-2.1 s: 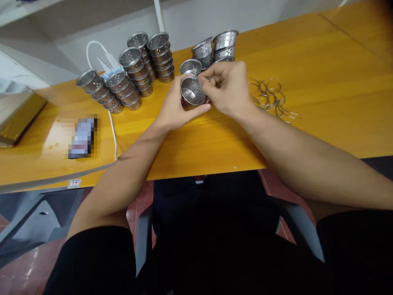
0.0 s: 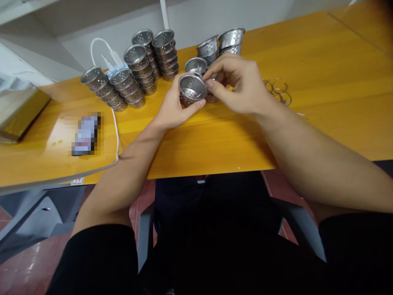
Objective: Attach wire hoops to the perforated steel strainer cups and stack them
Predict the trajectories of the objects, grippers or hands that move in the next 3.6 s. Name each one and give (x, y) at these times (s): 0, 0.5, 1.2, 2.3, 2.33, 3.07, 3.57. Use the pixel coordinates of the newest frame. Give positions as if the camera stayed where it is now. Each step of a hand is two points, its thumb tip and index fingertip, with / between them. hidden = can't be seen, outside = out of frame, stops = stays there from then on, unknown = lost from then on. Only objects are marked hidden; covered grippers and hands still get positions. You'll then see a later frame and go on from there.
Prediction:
perforated steel strainer cup: (192, 89) (191, 87) (232, 42) (225, 59) stops
left hand: (201, 107)/(194, 76) (200, 107)/(193, 73) (196, 86)/(186, 56) (135, 84)/(120, 57) (136, 83)/(122, 57) (145, 73)/(138, 69) (145, 73)/(140, 70)
right hand: (196, 90)/(203, 84) (195, 109)/(195, 98) (233, 55)/(233, 50) (233, 65)/(230, 57) (232, 66)/(230, 58) (228, 66)/(229, 60) (229, 66)/(230, 60)

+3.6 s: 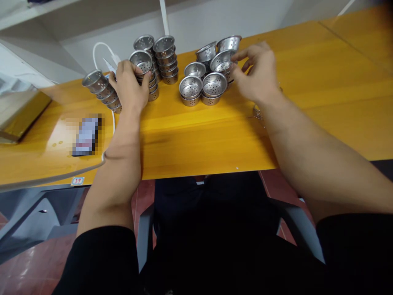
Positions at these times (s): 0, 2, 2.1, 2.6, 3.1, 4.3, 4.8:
perforated steel strainer cup: (141, 63) (164, 89) (165, 90) (166, 94) (165, 91) (180, 87) (176, 83)
thin wire hoop: hidden hidden hidden (265, 78) (271, 42) (221, 67) (218, 69)
left hand: (146, 76)/(142, 74) (182, 93)/(163, 84) (181, 96)/(164, 86) (179, 101)/(167, 90) (184, 100)/(165, 84) (198, 101)/(179, 75) (200, 95)/(176, 71)
right hand: (227, 71)/(228, 65) (249, 87)/(262, 88) (252, 87)/(264, 87) (268, 81)/(268, 75) (260, 53)/(270, 51) (207, 71)/(216, 70) (204, 74)/(214, 72)

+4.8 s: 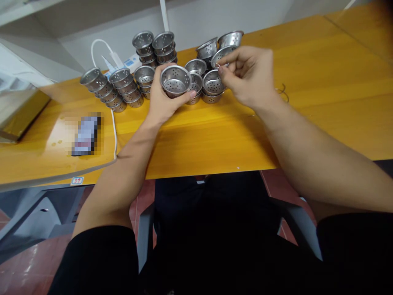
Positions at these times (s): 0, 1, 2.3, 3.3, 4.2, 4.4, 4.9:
perforated steel strainer cup: (176, 81) (197, 91) (196, 91) (189, 88) (191, 80) (192, 78) (213, 50)
thin wire hoop: (219, 66) (205, 82) (202, 92) hidden hidden hidden hidden
left hand: (200, 93)/(175, 69) (205, 113)/(197, 76) (204, 111)/(200, 80) (197, 107)/(192, 74) unknown
right hand: (204, 72)/(214, 69) (193, 88)/(200, 88) (196, 97)/(210, 90) (201, 98)/(196, 93) (206, 80)/(207, 64) (199, 89)/(198, 85) (217, 65)/(210, 64)

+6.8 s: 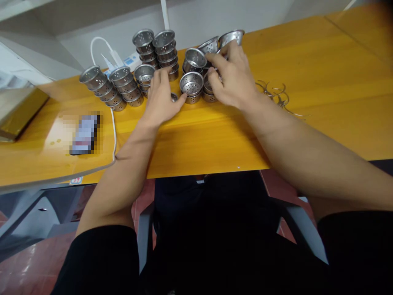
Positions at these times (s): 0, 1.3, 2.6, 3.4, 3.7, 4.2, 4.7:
perforated steel strainer cup: (173, 98) (176, 83) (178, 86) (181, 84) (179, 85) (186, 87) (193, 91)
thin wire hoop: hidden (252, 83) (267, 36) (270, 26) (274, 24) (210, 68) (200, 77)
left hand: (189, 97)/(175, 70) (192, 93)/(176, 69) (195, 104)/(181, 74) (194, 103)/(179, 71) (196, 102)/(180, 72) (199, 104)/(187, 75) (206, 113)/(193, 77)
right hand: (202, 76)/(200, 59) (250, 87)/(262, 90) (266, 44)/(269, 40) (270, 37)/(271, 37) (271, 35)/(276, 30) (207, 77)/(215, 75) (191, 90)/(201, 89)

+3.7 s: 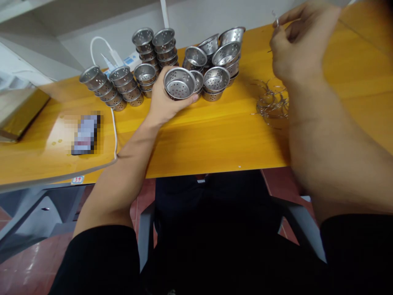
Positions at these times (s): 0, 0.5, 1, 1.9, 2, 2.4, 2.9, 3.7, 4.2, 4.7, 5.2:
perforated steel strainer cup: (179, 84) (186, 86) (193, 90) (194, 91) (194, 92) (194, 91) (190, 87) (195, 75) (226, 42) stops
short stack of steel strainer cups: (148, 88) (148, 88) (148, 88) (148, 88) (148, 88) (148, 88) (148, 88) (148, 88) (148, 88) (148, 88) (156, 88)
thin wire hoop: (276, 20) (210, 67) (200, 76) (202, 90) (201, 90) (197, 94) (206, 83) hidden hidden hidden hidden
left hand: (196, 101)/(180, 71) (199, 103)/(187, 74) (206, 112)/(194, 76) (205, 111)/(199, 80) (204, 110)/(199, 79) (202, 111)/(199, 78) (198, 107)/(192, 74) (194, 101)/(185, 61) (192, 103)/(185, 68) (190, 103)/(183, 69) unknown
right hand: (273, 32)/(278, 27) (207, 75)/(215, 73) (191, 89)/(202, 88) (198, 97)/(208, 91) (197, 98)/(208, 91) (192, 98)/(204, 92) (197, 95)/(200, 88) (203, 84)/(205, 77) (230, 58)/(228, 47) (226, 63)/(228, 50) unknown

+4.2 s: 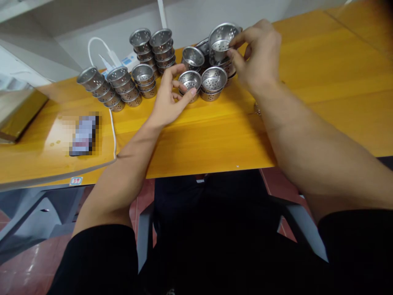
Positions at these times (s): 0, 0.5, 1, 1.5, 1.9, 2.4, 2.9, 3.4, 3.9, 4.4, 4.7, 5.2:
perforated steel strainer cup: (142, 74) (142, 74) (147, 73) (150, 73) (155, 74) (156, 75) (158, 80) (156, 77) (170, 75) (173, 78) stops
short stack of steel strainer cups: (148, 89) (148, 89) (154, 88) (159, 88) (164, 90) (165, 91) (166, 97) (147, 83) stops
thin wire hoop: hidden hidden hidden hidden hidden hidden hidden hidden (251, 86) (247, 87) (249, 77) (250, 64)

